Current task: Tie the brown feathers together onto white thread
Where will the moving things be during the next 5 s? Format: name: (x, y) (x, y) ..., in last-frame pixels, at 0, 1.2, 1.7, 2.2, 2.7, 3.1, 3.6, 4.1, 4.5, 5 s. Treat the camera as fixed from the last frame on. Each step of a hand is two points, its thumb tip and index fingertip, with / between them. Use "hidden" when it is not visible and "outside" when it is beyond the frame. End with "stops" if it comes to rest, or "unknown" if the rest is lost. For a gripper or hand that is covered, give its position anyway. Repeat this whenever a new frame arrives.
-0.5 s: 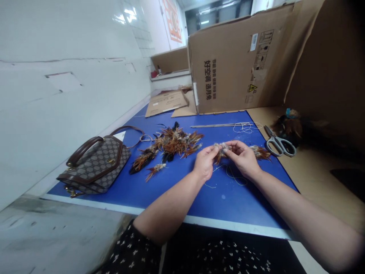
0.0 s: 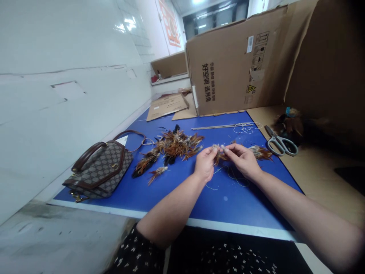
small brown feather bunch on white thread: (220, 154) (221, 156) (221, 158) (220, 158) (220, 161) (221, 163) (220, 158) (220, 161) stops
left hand: (219, 148)/(220, 149) (222, 150)/(222, 148) (224, 152)/(223, 150) (223, 151)/(224, 152) (225, 155)/(224, 157) (227, 158)/(225, 162) (224, 153)/(224, 157) stops
right hand: (225, 151)/(224, 150) (225, 152)/(226, 154) (224, 155)/(228, 161) (220, 156)/(227, 158) (223, 157)/(219, 150) (226, 156)/(225, 157) (226, 153)/(220, 144) (225, 155)/(217, 150) stops

